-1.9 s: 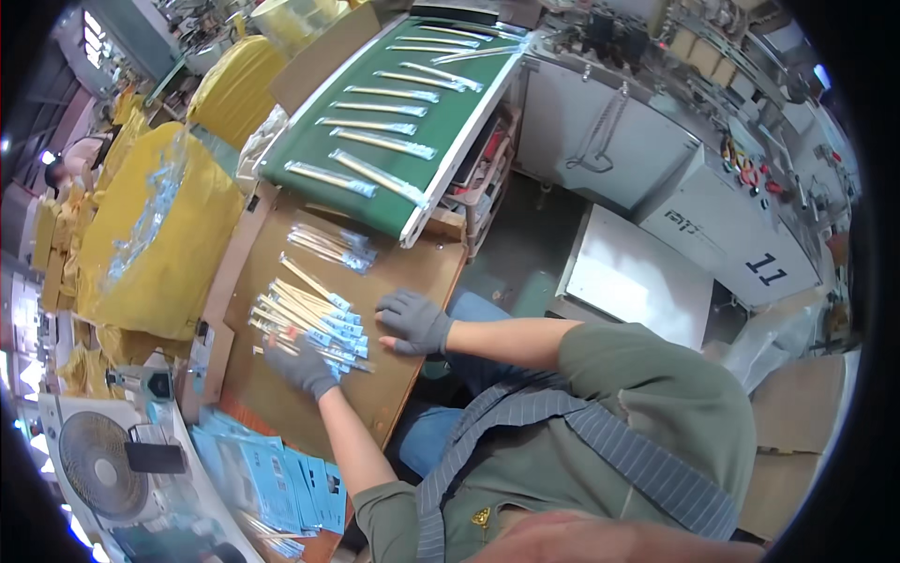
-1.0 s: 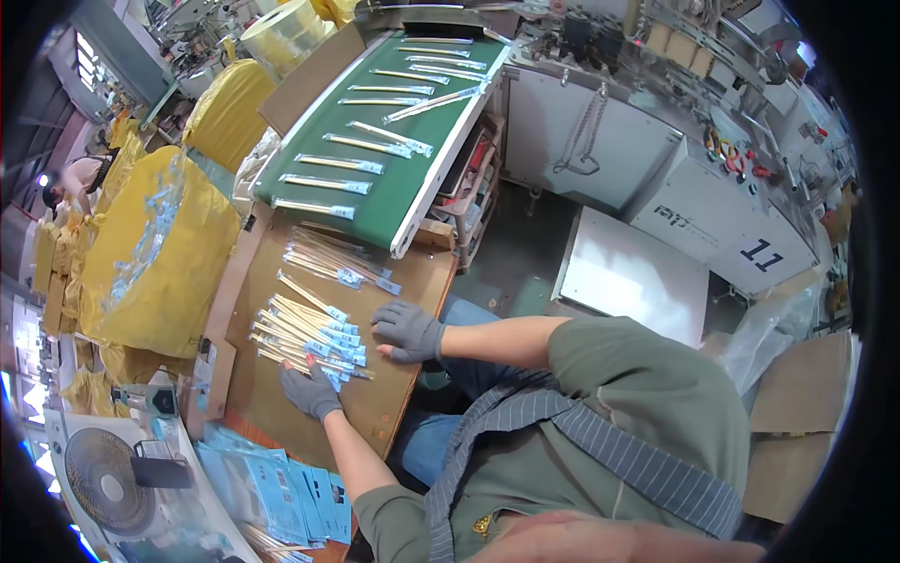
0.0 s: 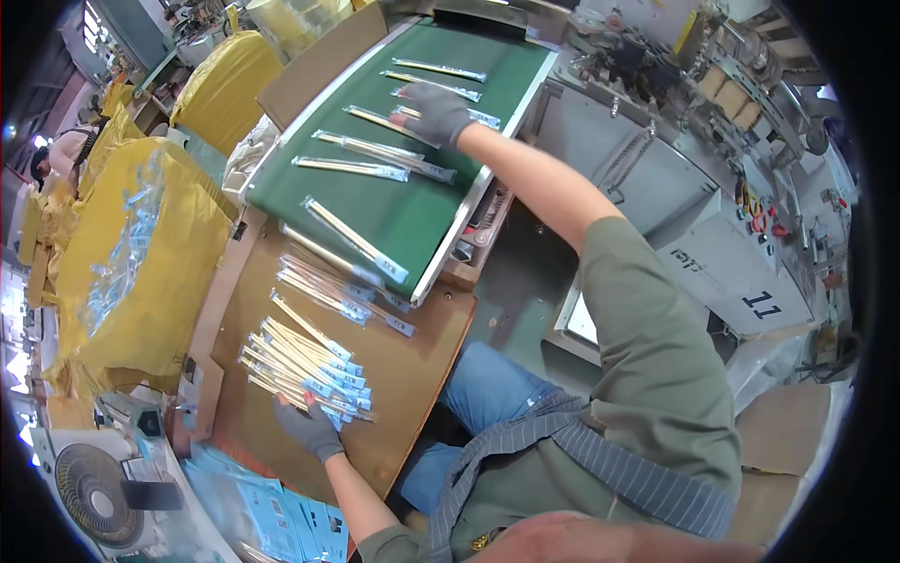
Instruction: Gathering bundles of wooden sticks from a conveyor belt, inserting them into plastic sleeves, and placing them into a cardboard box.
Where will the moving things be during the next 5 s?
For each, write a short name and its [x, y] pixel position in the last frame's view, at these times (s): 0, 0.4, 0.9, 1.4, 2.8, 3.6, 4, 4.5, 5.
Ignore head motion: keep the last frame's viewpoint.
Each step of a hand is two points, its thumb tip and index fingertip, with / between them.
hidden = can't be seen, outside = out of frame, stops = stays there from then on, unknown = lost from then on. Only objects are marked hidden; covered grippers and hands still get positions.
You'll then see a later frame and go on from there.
bundle of wrapped wooden sticks: [307, 369] [307, 369] [313, 357] [318, 347] [441, 476] [446, 477] [431, 485] [415, 460] [455, 469]
blue and clear plastic sleeve: hidden hidden hidden [243, 506] [248, 510] [247, 493] [309, 470] [299, 469] [350, 440]
left hand: [307, 396]/[278, 394] [305, 398]/[276, 397] [312, 379]/[289, 375] [264, 355]/[284, 342] [300, 517]/[295, 514] [252, 526]/[256, 527] [322, 483]/[321, 481] [335, 453]/[339, 441] [437, 494]/[416, 478]
right hand: [401, 116]/[412, 95] [387, 156]/[391, 133] [295, 232]/[316, 193] [290, 324]/[317, 272] [375, 473]/[368, 475] [371, 495]/[367, 491] [362, 514]/[329, 498] [375, 474]/[346, 462] [448, 474]/[439, 480]

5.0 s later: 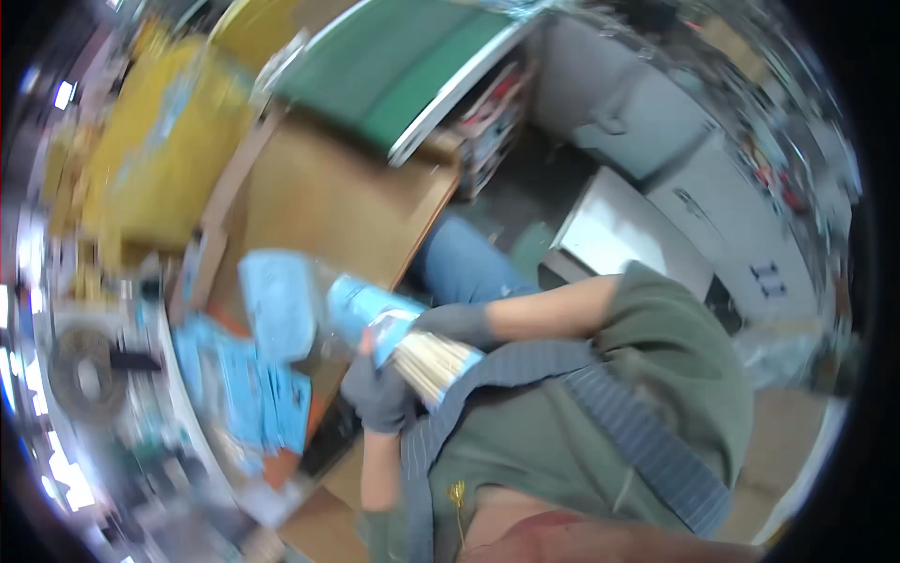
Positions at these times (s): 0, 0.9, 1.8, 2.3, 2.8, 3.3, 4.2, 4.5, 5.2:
bundle of wrapped wooden sticks: [426, 359] [352, 351] [403, 506] hidden hidden hidden hidden hidden hidden
blue and clear plastic sleeve: [326, 307] [334, 362] [401, 507] hidden hidden hidden hidden hidden hidden
bundle of wrapped wooden sticks: [340, 110] [340, 110] [340, 110] [340, 110] [340, 110] [315, 181] [305, 227] stops
left hand: [389, 352]/[371, 329] [273, 400]/[285, 355] [426, 544]/[432, 542] [284, 370]/[275, 361] [301, 267]/[276, 272] [307, 255]/[284, 257] [302, 245]/[279, 248] stops
right hand: [404, 334]/[397, 346] [251, 450]/[243, 456] [315, 437]/[305, 428] [424, 284]/[414, 259] [408, 215]/[400, 182] [371, 190]/[367, 151] [385, 228]/[382, 214] stops

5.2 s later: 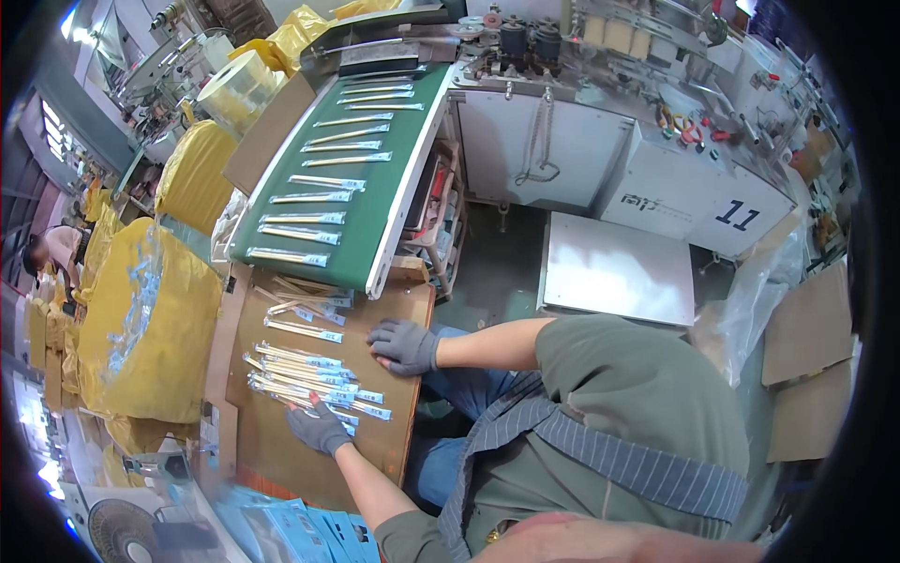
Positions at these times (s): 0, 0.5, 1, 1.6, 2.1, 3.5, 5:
left hand: [311, 395]/[288, 403] [310, 395]/[287, 404] [309, 396]/[287, 404] [309, 394]/[288, 404] [312, 392]/[291, 402] [322, 404]/[294, 408] [275, 382]/[281, 380]
right hand: [385, 360]/[379, 351] [384, 361]/[378, 352] [385, 360]/[378, 352] [382, 360]/[377, 353] [385, 359]/[378, 351] [361, 120]/[371, 95] [273, 387]/[279, 383]

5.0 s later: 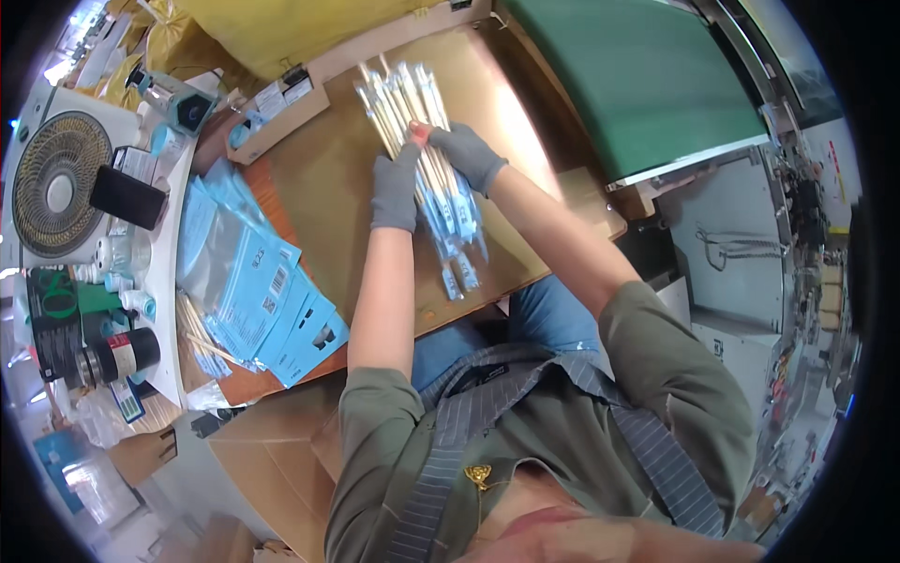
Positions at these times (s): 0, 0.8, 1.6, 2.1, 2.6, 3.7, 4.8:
bundle of wrapped wooden sticks: [426, 162] [507, 361] [501, 381] [498, 371] [511, 361] [410, 326] [333, 456]
blue and clear plastic sleeve: [236, 279] [236, 279] [240, 278] [330, 266] [369, 299] [399, 329] [331, 458]
left hand: [418, 128]/[414, 128] [487, 340]/[513, 302] [239, 300]/[233, 308] [409, 268]/[406, 263] [464, 340]/[458, 321] [364, 351]/[422, 340] [289, 454]/[290, 446]
right hand: [414, 130]/[411, 129] [457, 326]/[426, 286] [457, 329]/[448, 329] [451, 333]/[409, 299] [464, 282]/[449, 300] [452, 320]/[439, 315] [404, 373]/[381, 350]

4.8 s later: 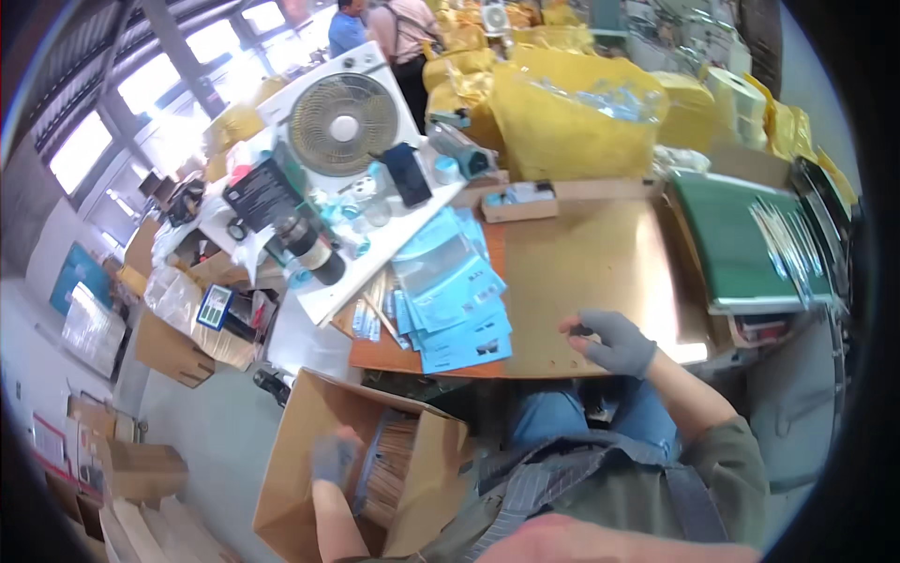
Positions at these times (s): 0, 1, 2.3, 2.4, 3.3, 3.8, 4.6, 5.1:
bundle of wrapped wooden sticks: [780, 242] [780, 242] [780, 242] [780, 242] [780, 242] [780, 242] [780, 242] [676, 245]
left hand: [352, 436]/[354, 435] [574, 288]/[551, 268] stops
right hand: [574, 344]/[564, 327] [671, 347]/[691, 324] [770, 268]/[794, 280] [755, 288]/[782, 287] [611, 355]/[620, 329] [608, 355]/[619, 328] [600, 386]/[614, 334] [635, 277]/[664, 250]

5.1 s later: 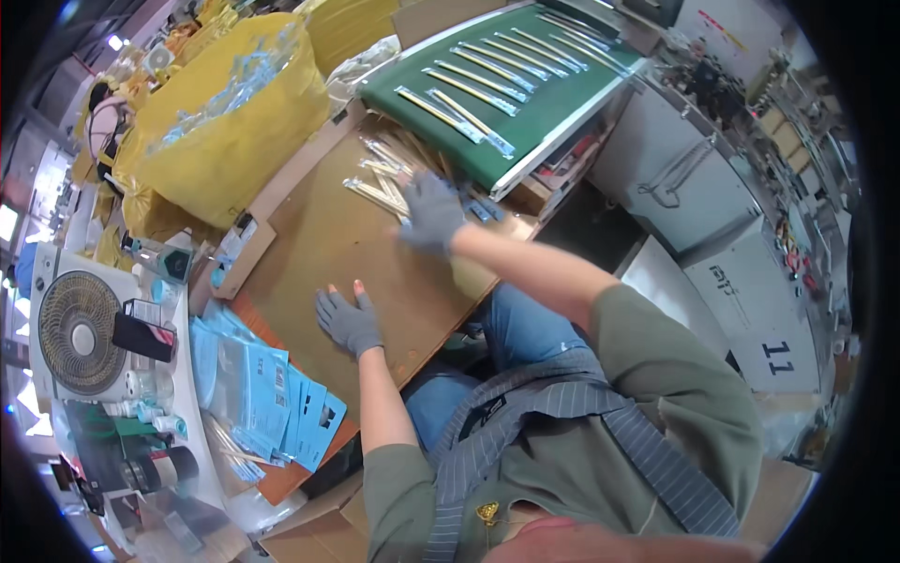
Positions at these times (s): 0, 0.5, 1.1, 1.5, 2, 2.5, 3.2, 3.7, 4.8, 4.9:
bundle of wrapped wooden sticks: [401, 186] [361, 231] [369, 231] [372, 231] [372, 231] [372, 231] [372, 231] [375, 228] [442, 347] [457, 357]
left hand: [355, 285]/[329, 289] [357, 254]/[329, 249] [355, 251]/[322, 246] [351, 256]/[320, 252] [346, 251]/[317, 248] [348, 253]/[318, 250] [351, 269]/[320, 262] [349, 244]/[332, 245] [427, 341]/[418, 301] [433, 351]/[434, 311]
right hand: [394, 235]/[405, 179] [366, 214]/[377, 191] [573, 149]/[611, 136] [530, 102]/[567, 92] [522, 94]/[562, 74] unknown

